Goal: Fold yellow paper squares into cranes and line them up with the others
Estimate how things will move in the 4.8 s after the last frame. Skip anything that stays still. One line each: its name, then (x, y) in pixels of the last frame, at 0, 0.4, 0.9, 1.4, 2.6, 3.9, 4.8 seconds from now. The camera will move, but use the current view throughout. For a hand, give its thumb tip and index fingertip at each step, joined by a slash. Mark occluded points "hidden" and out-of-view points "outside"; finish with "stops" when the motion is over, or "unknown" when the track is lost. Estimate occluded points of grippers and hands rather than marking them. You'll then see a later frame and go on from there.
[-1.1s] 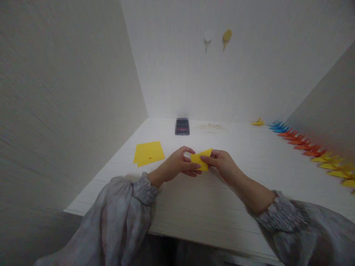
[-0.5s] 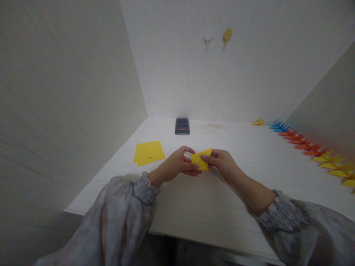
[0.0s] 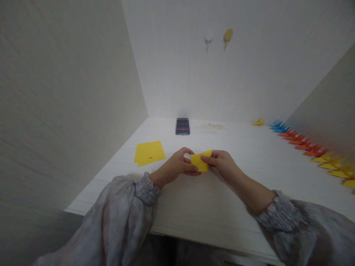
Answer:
folded yellow origami paper: (202, 161) (203, 161) (198, 162) (201, 161) (196, 165) (196, 161) (200, 166)
left hand: (200, 169)/(194, 155) (200, 173)/(196, 155) (202, 168)/(194, 152) (202, 170)/(196, 152) (200, 168)/(197, 160) (199, 165)/(194, 158) (201, 170)/(200, 161)
right hand: (200, 157)/(203, 159) (202, 157)/(202, 157) (198, 159)/(199, 161) (201, 157)/(202, 158) (201, 155)/(201, 158) (206, 151)/(203, 153) (212, 151)/(214, 155)

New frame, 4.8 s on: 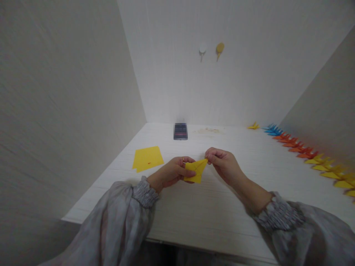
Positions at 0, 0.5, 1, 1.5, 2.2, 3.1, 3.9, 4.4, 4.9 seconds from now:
folded yellow origami paper: (196, 170) (192, 159) (195, 157) (192, 155) (190, 157) (191, 161) (191, 162) (189, 164) (189, 165)
left hand: (197, 175)/(196, 165) (194, 163)/(191, 159) (190, 151)/(194, 157) (194, 158)/(191, 154) (193, 155)/(188, 149) (190, 151)/(193, 151) (188, 150)/(192, 152) (187, 152)/(190, 155) (188, 152)/(189, 153)
right hand: (208, 155)/(209, 159) (196, 162)/(195, 161) (203, 160)/(199, 160) (199, 157)/(200, 155) (196, 160)/(191, 153) (198, 159)/(192, 154) (199, 161)/(191, 155) (197, 165)/(188, 159) (194, 165)/(187, 161)

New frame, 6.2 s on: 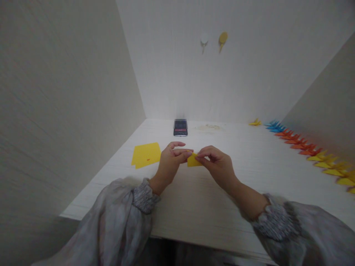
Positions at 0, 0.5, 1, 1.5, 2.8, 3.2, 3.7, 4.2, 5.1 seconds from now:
folded yellow origami paper: (194, 160) (194, 161) (195, 163) (194, 164) (198, 177) (194, 156) stops
left hand: (192, 152)/(184, 145) (191, 151)/(184, 146) (190, 151)/(178, 145) (194, 158)/(184, 148) (199, 172)/(196, 163) (193, 157)/(189, 154) (195, 159)/(190, 156) (197, 165)/(193, 157) (198, 164)/(190, 152)
right hand: (199, 157)/(198, 158) (199, 158)/(199, 160) (198, 159)/(201, 157) (196, 160)/(197, 158) (196, 164)/(197, 161) (202, 162)/(197, 160) (199, 158)/(201, 159) (197, 158)/(202, 158) (199, 155)/(199, 155)

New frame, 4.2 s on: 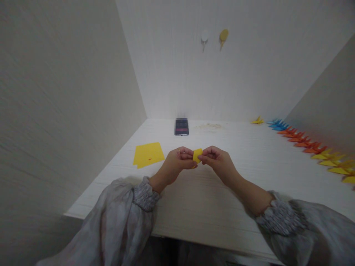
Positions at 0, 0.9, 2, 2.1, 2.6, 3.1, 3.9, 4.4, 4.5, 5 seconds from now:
left hand: (198, 163)/(194, 155) (199, 163)/(191, 150) (196, 156)/(192, 153) (196, 155)/(192, 152) (196, 153)/(191, 150) (196, 153)/(189, 149) (198, 162)/(191, 148) (199, 167)/(192, 150) stops

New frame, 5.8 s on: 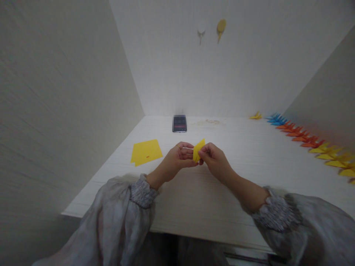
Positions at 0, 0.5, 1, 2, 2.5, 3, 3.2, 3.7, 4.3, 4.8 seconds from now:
folded yellow origami paper: (197, 151) (197, 151) (196, 151) (203, 143) (205, 143) (195, 146) (195, 147) (193, 152) (194, 153) (193, 150)
left hand: (198, 164)/(193, 148) (199, 163)/(193, 149) (198, 165)/(191, 151) (195, 152)/(189, 146) (194, 153)/(187, 144) (197, 154)/(190, 141) (197, 154)/(192, 143) (194, 153)/(191, 150) (192, 153)/(190, 153) (195, 155)/(186, 147)
right hand: (199, 152)/(202, 154) (199, 151)/(202, 154) (198, 152)/(201, 154) (203, 145)/(212, 133) (205, 145)/(214, 131) (198, 150)/(202, 141) (198, 150)/(200, 144) (197, 154)/(198, 152) (199, 156)/(199, 156) (196, 152)/(197, 153)

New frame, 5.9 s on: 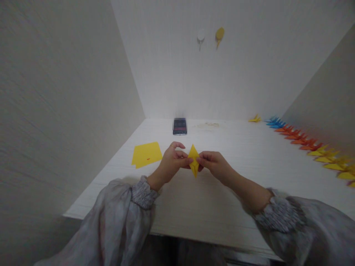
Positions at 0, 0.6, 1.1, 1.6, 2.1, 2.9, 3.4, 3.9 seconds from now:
left hand: (195, 159)/(183, 149) (195, 163)/(185, 151) (194, 153)/(189, 150) (195, 152)/(192, 151) (194, 155)/(196, 154) (192, 159)/(196, 153) (193, 161)/(197, 157) (194, 159)/(197, 158)
right hand: (195, 159)/(197, 165) (195, 162)/(198, 167) (197, 159)/(197, 155) (201, 154)/(200, 154) (200, 161)/(203, 161) (203, 169)/(200, 167) (202, 170)/(198, 171) (204, 171)/(198, 173)

